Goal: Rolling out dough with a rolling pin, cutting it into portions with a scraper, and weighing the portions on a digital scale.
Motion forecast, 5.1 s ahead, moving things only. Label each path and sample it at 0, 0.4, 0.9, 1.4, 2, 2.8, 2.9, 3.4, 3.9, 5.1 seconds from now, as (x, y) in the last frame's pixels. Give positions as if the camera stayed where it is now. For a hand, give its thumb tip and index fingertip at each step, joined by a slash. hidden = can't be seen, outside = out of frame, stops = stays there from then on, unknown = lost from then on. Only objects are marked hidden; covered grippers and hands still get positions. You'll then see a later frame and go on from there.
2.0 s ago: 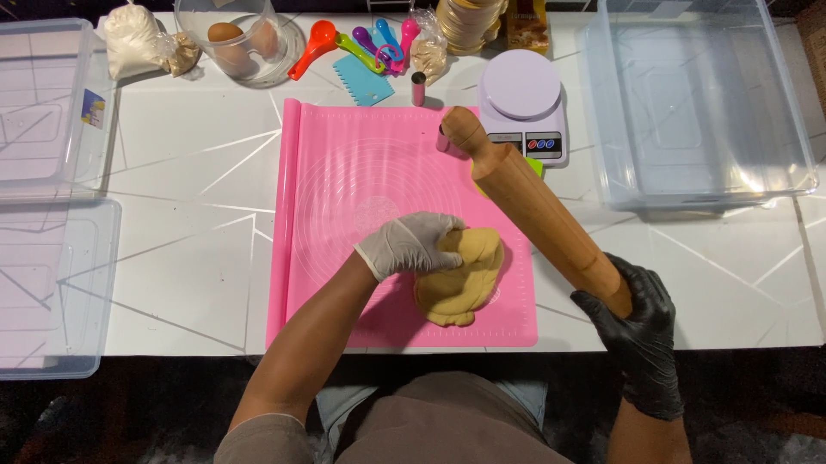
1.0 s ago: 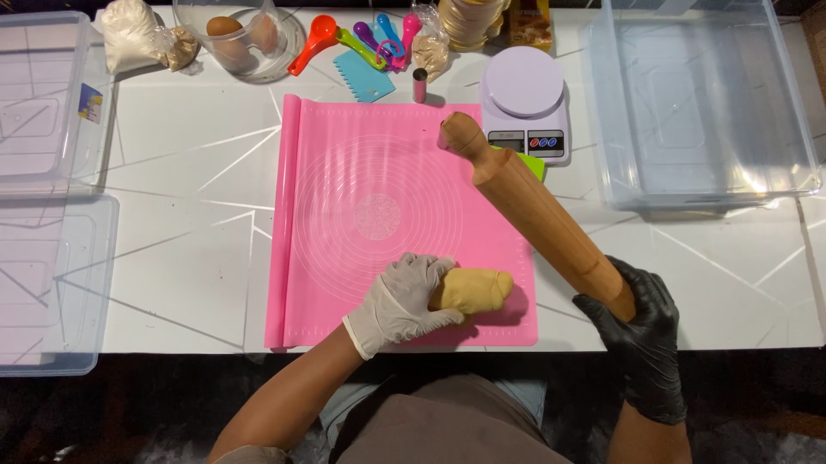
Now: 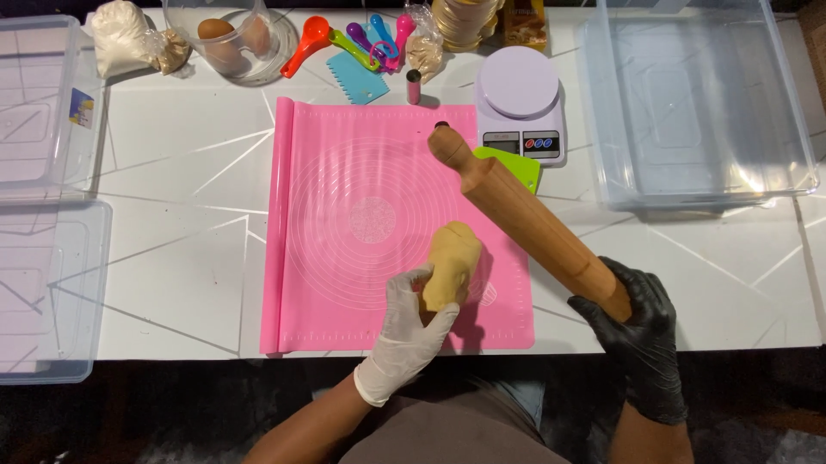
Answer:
wooden rolling pin: (546, 236) (504, 263) (461, 305) (465, 282) (468, 236) (463, 265) (462, 271) (462, 283) (467, 283) (470, 335)
large piece of yellow dough: (450, 267) (451, 285) (447, 274) (445, 275) (452, 260) (448, 268) (450, 270) (449, 274) (450, 274) (453, 286)
left hand: (454, 308)/(427, 273) (445, 322)/(431, 286) (398, 308)/(379, 268) (400, 263)/(388, 255) (391, 188)/(382, 189) (408, 255)/(398, 236) (406, 265)/(398, 242) (410, 298)/(400, 258) (418, 303)/(394, 271) (407, 353)/(406, 312)
right hand: (574, 299)/(601, 262) (541, 307)/(566, 265) (493, 333)/(503, 282) (506, 270)/(510, 234) (549, 162)/(549, 177) (515, 244)/(525, 233) (517, 256)/(526, 250) (532, 279)/(530, 266) (527, 252)/(542, 272) (527, 359)/(540, 310)

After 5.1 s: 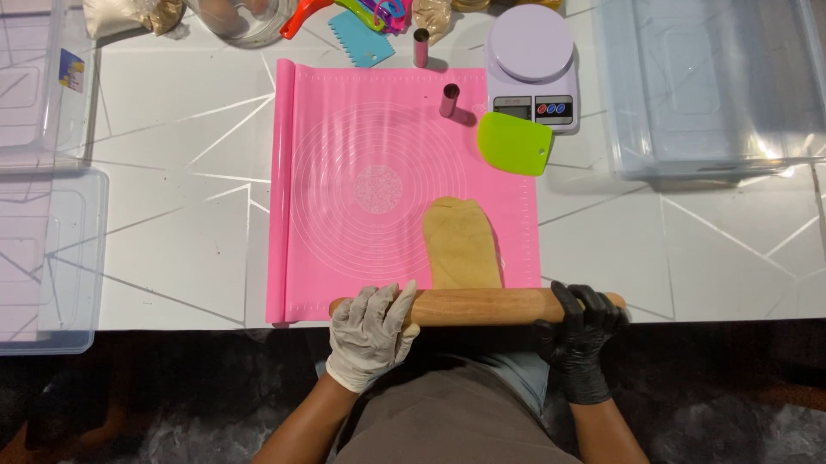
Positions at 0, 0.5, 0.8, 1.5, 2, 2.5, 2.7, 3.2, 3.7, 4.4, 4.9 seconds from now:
wooden rolling pin: (479, 307) (480, 301) (478, 273) (478, 215) (478, 192) (479, 180) (476, 176) (474, 190) (474, 218) (474, 253) (476, 266)
large piece of yellow dough: (462, 258) (462, 258) (463, 254) (465, 243) (465, 239) (465, 240) (464, 238) (462, 231) (461, 238) (460, 246) (460, 247)
left hand: (415, 325)/(415, 284) (420, 320)/(412, 275) (419, 277)/(401, 242) (394, 142)/(375, 136) (391, 97)/(370, 98) (382, 81)/(372, 85) (384, 77)/(376, 85) (394, 106)/(389, 102) (415, 166)/(402, 158) (413, 245)/(408, 224) (419, 285)/(410, 244)
right hand: (537, 331)/(551, 282) (529, 322)/(550, 275) (532, 254)/(550, 230) (565, 132)/(572, 136) (589, 95)/(586, 113) (598, 73)/(587, 91) (598, 70)/(585, 89) (582, 109)/(579, 124) (536, 171)/(543, 177) (531, 247)/(536, 232) (535, 280)/(542, 248)

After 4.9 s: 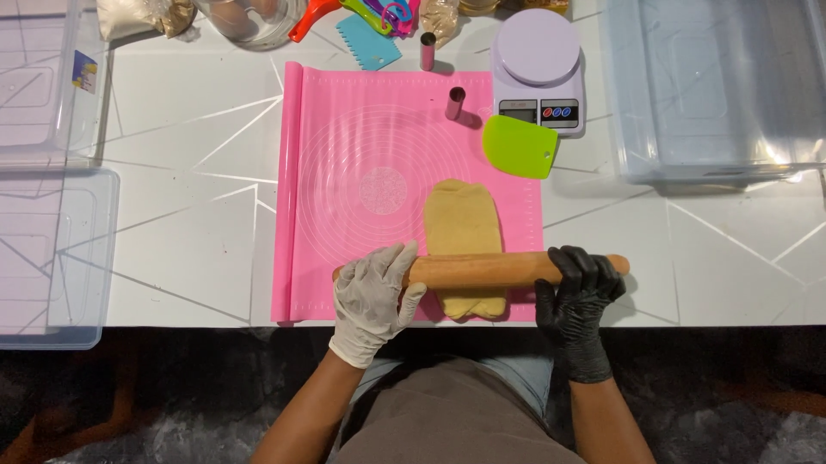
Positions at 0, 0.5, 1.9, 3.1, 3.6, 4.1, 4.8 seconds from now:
wooden rolling pin: (480, 269) (481, 289) (411, 184) (313, 165) (310, 157) (313, 152) (318, 150)
left hand: (424, 287)/(415, 247) (428, 309)/(419, 276) (417, 223)/(366, 181) (342, 183)/(298, 116) (328, 191)/(297, 141) (343, 199)/(296, 140) (348, 225)/(322, 164)
right hand: (540, 284)/(546, 252) (538, 304)/(554, 270) (482, 247)/(504, 199) (513, 226)/(508, 217) stops

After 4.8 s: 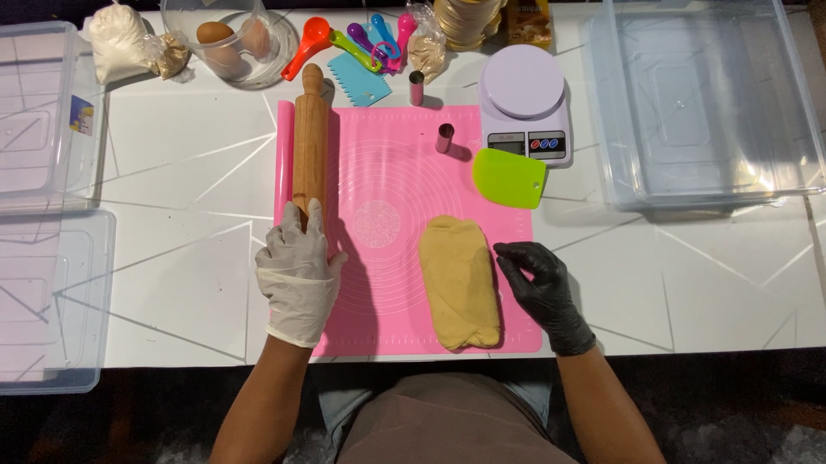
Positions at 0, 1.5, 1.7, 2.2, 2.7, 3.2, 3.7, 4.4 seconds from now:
large piece of yellow dough: (460, 282) (464, 291) (465, 295) (388, 176) (381, 168) stops
green plastic dough scraper: (508, 178) (508, 178) (508, 178) (508, 178) (501, 180) (463, 233) (419, 253) (416, 253)
left hand: (341, 260)/(314, 203) (461, 277)/(448, 250) (458, 286)/(446, 264) (392, 156)/(379, 124) (381, 150)/(363, 111) (443, 248)/(417, 211) (400, 262)/(397, 255) (394, 264)/(394, 256)
right hand: (502, 256)/(498, 249) (482, 292)/(495, 239) (478, 303)/(485, 249) (489, 257)/(486, 238) (508, 194)/(547, 175) (484, 239)/(493, 236) (526, 197)/(527, 180) (536, 193)/(534, 152)

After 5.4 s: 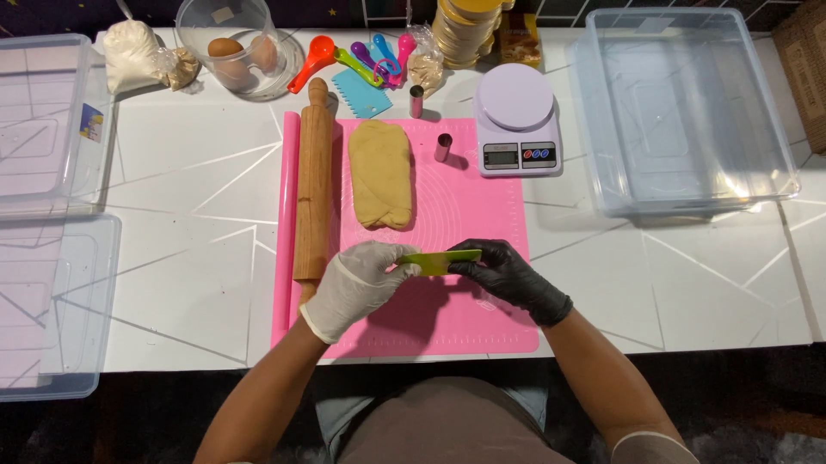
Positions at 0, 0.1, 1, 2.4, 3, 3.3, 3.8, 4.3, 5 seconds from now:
green plastic dough scraper: (438, 260) (438, 256) (447, 208) (353, 208) (373, 208) (397, 198) (386, 203) (404, 212) (389, 151)
left hand: (415, 268)/(416, 250) (396, 254)/(404, 228) (363, 186)/(376, 157) (353, 190)/(366, 176) stops
right hand: (447, 270)/(441, 260) (448, 264)/(443, 256) (452, 217)/(451, 208) (364, 202)/(360, 206) (391, 203)/(380, 196) (410, 193)/(404, 187) (392, 197)/(395, 196) (425, 213)/(407, 206) (389, 159)/(396, 152)

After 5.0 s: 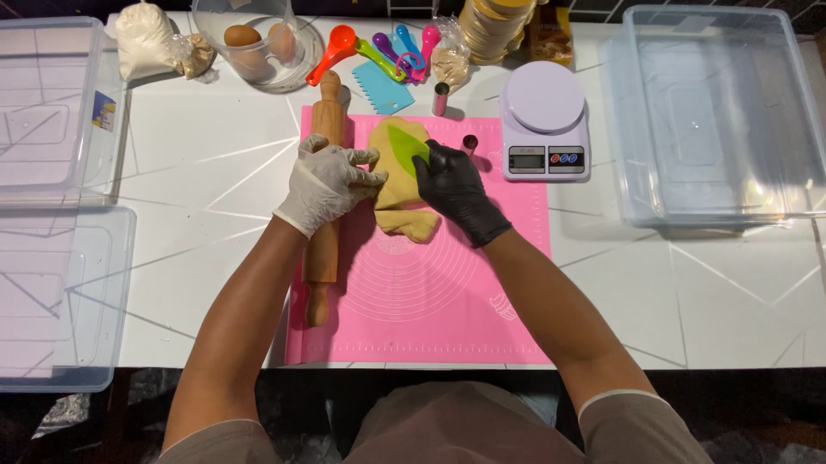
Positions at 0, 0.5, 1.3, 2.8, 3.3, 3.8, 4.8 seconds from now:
small cut portion of dough: (407, 224) (407, 224) (414, 247) (554, 94) (554, 94) (554, 94) (545, 94)
right hand: (409, 160)/(416, 152) (411, 177)/(428, 174) (417, 267)/(425, 249) (508, 181)/(511, 184) (483, 236)/(495, 245) (490, 226)/(494, 229) (535, 114)/(558, 97)

